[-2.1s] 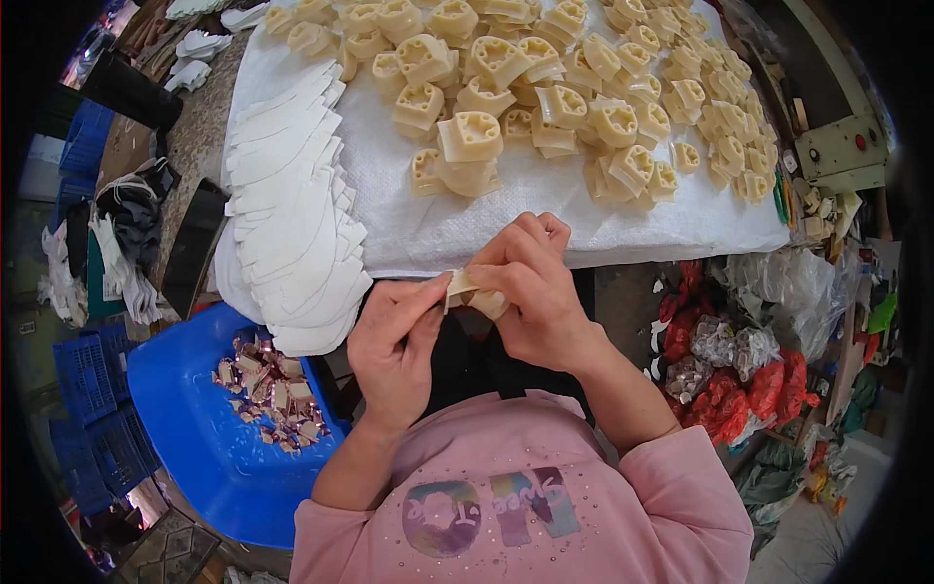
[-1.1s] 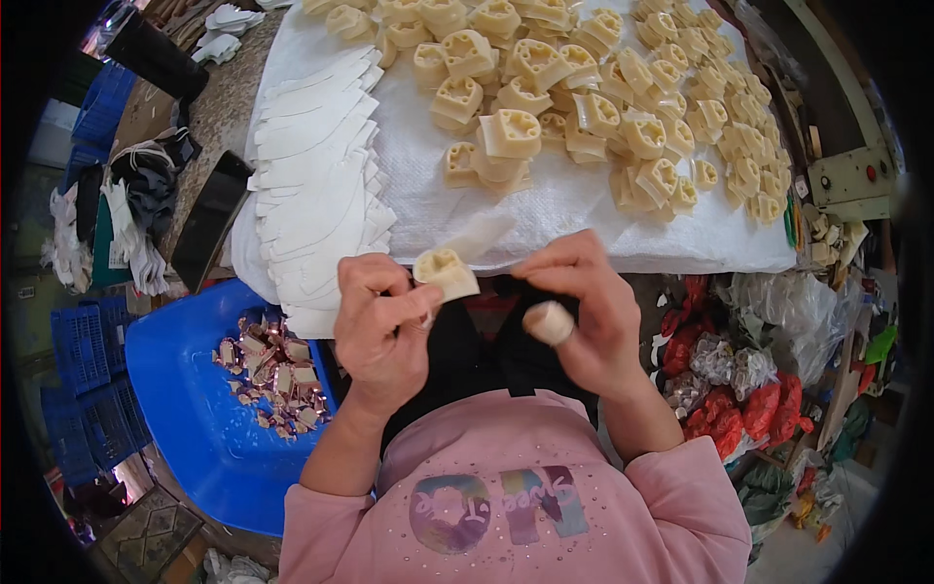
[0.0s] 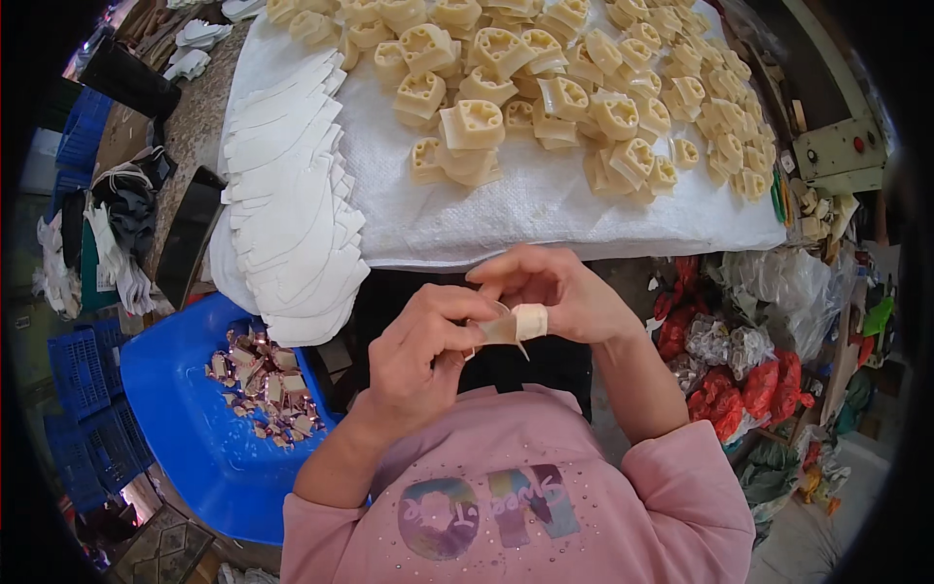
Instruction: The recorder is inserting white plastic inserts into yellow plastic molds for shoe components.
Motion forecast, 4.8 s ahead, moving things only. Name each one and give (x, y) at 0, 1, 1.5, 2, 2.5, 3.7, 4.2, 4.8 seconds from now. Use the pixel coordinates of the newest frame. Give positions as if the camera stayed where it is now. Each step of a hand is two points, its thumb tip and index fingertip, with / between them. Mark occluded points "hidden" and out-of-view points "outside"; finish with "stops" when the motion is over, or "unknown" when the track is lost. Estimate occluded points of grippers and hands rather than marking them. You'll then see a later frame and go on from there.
yellow plastic heel mold: (496, 327) (487, 299) (484, 282) (468, 301) (485, 335) (476, 286) (473, 300) (472, 289)
white strip with metallic pink face: (504, 320) (474, 278) (468, 287) (460, 288) hidden (470, 285) (468, 322) (477, 307)
left hand: (478, 334)/(471, 338) (475, 292)/(467, 282) (480, 303)/(471, 297) (465, 298)/(471, 244) (466, 327)/(460, 239) (500, 334)/(434, 228) (472, 311)/(480, 266) (486, 293)/(455, 274)
right hand: (497, 318)/(473, 278) (491, 289)/(492, 270) (505, 289)/(491, 231) (474, 326)/(465, 276) (465, 308)/(462, 311) (483, 289)/(477, 264) (483, 275)/(483, 281) (489, 264)/(468, 253)

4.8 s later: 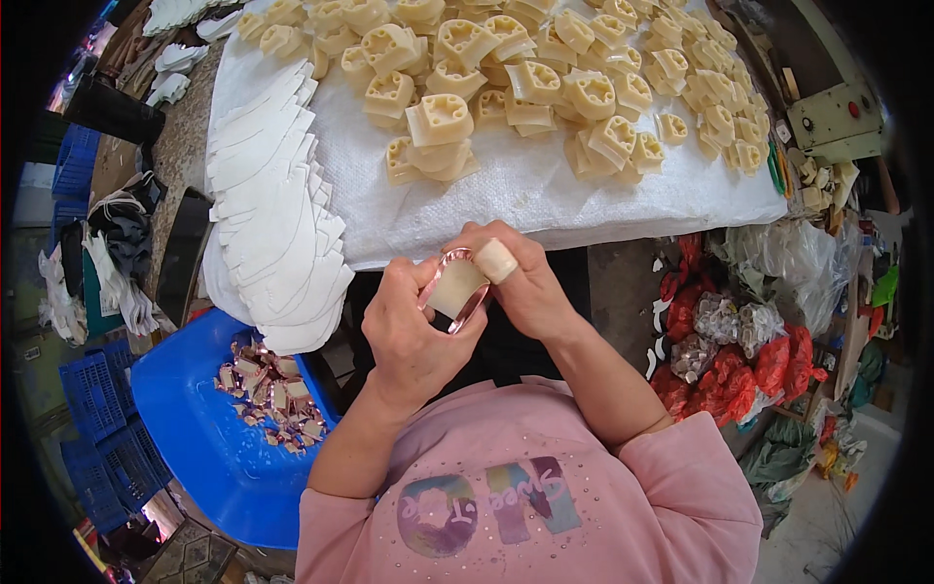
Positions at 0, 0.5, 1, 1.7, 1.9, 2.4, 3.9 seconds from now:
yellow plastic heel mold: (455, 286) (444, 281) (442, 282) (234, 388) hidden hidden hidden
white strip with metallic pink face: (461, 304) (455, 294) (443, 280) (234, 388) hidden hidden hidden
white strip with metallic pink face: hidden hidden hidden hidden hidden (281, 270) (358, 198)
left hand: (471, 288)/(434, 272) (466, 278)/(423, 261) (467, 312)/(442, 290) (240, 382)/(219, 376) (256, 330)/(228, 314) (283, 281)/(246, 262) (343, 198)/(373, 152)
right hand: (470, 259)/(449, 250) (464, 257)/(440, 244) (445, 301)/(440, 269) (335, 242)/(315, 225) (304, 237)/(278, 229) (269, 251)/(260, 242) (477, 136)/(458, 105)

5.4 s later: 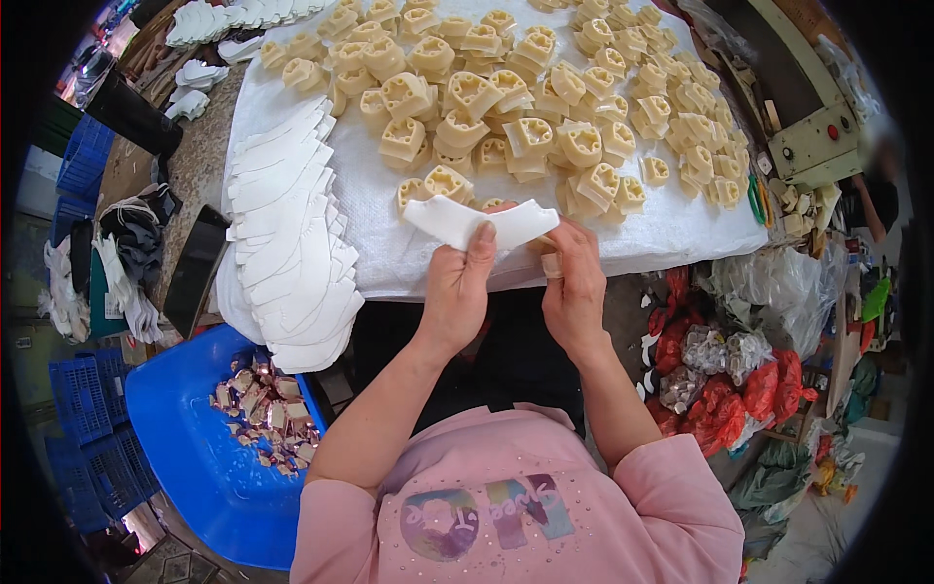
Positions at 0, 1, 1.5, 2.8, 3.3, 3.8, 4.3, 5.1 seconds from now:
yellow plastic heel mold: hidden (445, 330) (453, 330) (448, 309) (454, 331) (438, 314) (449, 339) (457, 317)
white strip with metallic pink face: (480, 228) (406, 302) (412, 318) (434, 316) (434, 321) (433, 325) (474, 301) (449, 308)
left hand: (487, 229)/(507, 211) (390, 317)/(425, 285) (412, 333)/(431, 293) (426, 330)/(427, 303) (454, 317)/(434, 331) (441, 331)/(433, 321) (441, 351)/(436, 353) (437, 336)/(438, 330)
right hand: (549, 255)/(546, 222) (456, 327)/(455, 308) (465, 316)/(459, 308) (461, 320)/(450, 308) (473, 342)/(457, 339) (455, 338)/(444, 322) (501, 311)/(485, 303) (483, 310)/(464, 304)

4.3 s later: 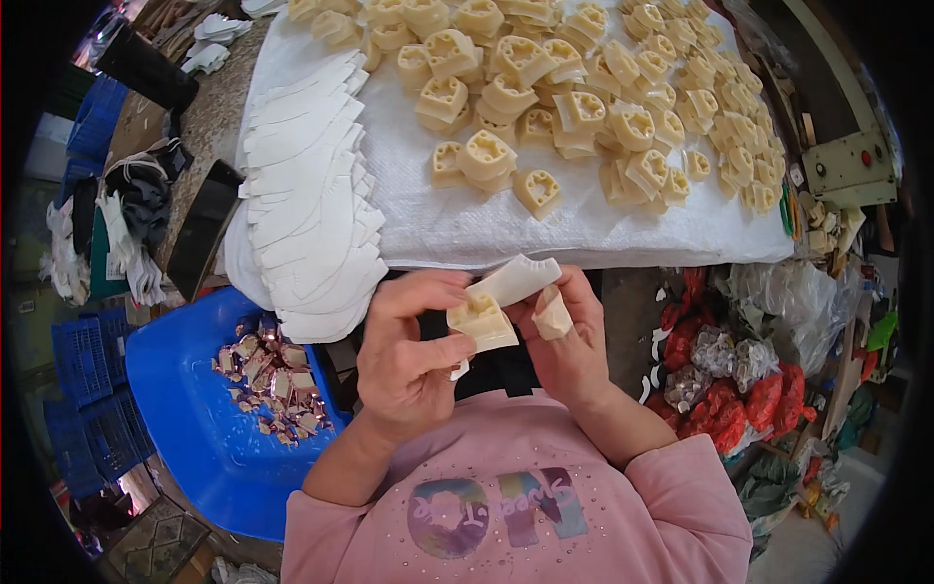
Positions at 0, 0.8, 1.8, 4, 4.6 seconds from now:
yellow plastic heel mold: (483, 321) (489, 296) (512, 296) (485, 300) (479, 289)
white strip with metallic pink face: (511, 280) (481, 286) (496, 283) (478, 282) (459, 287)
left hand: (470, 333)/(469, 336) (465, 315)/(467, 309) (497, 299)/(489, 289) (465, 291)/(454, 235) (428, 290)/(445, 213)
right hand: (538, 294)/(519, 284) (518, 291)/(496, 282) (511, 283)/(509, 272) (498, 308)/(461, 273) (515, 278)/(483, 244)

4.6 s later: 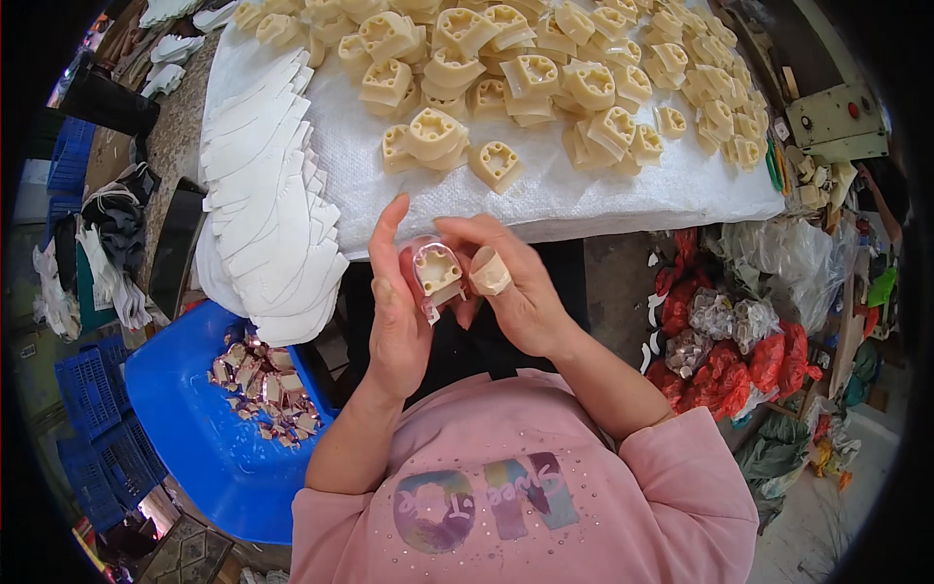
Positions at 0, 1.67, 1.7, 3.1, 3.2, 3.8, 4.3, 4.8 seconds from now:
yellow plastic heel mold: (438, 273) (455, 282) (455, 283) hidden hidden hidden hidden hidden
white strip with metallic pink face: (416, 273) (462, 297) (462, 297) hidden hidden hidden hidden hidden
white strip with metallic pink face: hidden hidden hidden (287, 254) (297, 246) (298, 286) (426, 220) (382, 226)
left hand: (377, 281)/(399, 198) (476, 273)/(434, 258) (476, 272)/(434, 258) (255, 294)/(224, 264) (269, 275)/(243, 236) (254, 243)/(256, 199) (419, 312)/(388, 240) (353, 227)/(387, 202)
right hand: (473, 258)/(440, 225) (484, 248)/(451, 250) (485, 248)/(450, 248) (332, 193)/(321, 172) (337, 189)/(331, 176) (357, 267)/(358, 261) (519, 178)/(544, 133) (534, 191)/(513, 161)

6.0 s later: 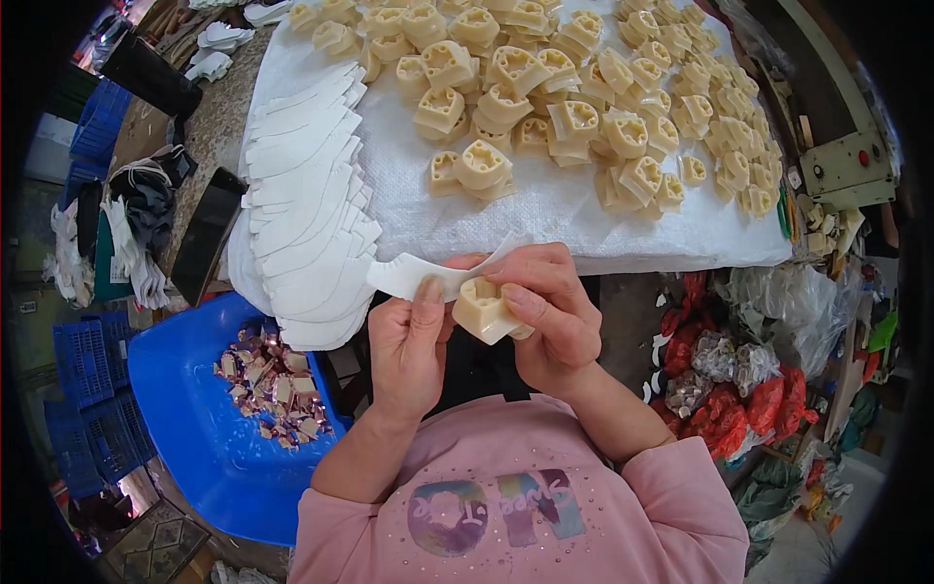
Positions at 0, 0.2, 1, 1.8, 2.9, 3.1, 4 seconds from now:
yellow plastic heel mold: (485, 310) (481, 308) (470, 283) (483, 303) (443, 283) (494, 322) (497, 301)
white strip with metallic pink face: (442, 276) (439, 283) (441, 286) (472, 297) (472, 246) (520, 284) (486, 293)
left hand: (427, 286)/(469, 262) (428, 293)/(465, 270) (437, 289)/(449, 272) (459, 312)/(461, 287) (435, 302)/(438, 301) (483, 331)/(483, 335) (471, 314)/(476, 310)
right hand: (497, 306)/(503, 293) (495, 303)/(498, 288) (500, 305)/(490, 291) (500, 311)/(494, 296) (503, 331)/(509, 305) (538, 302)/(521, 280) (527, 304)/(505, 289)

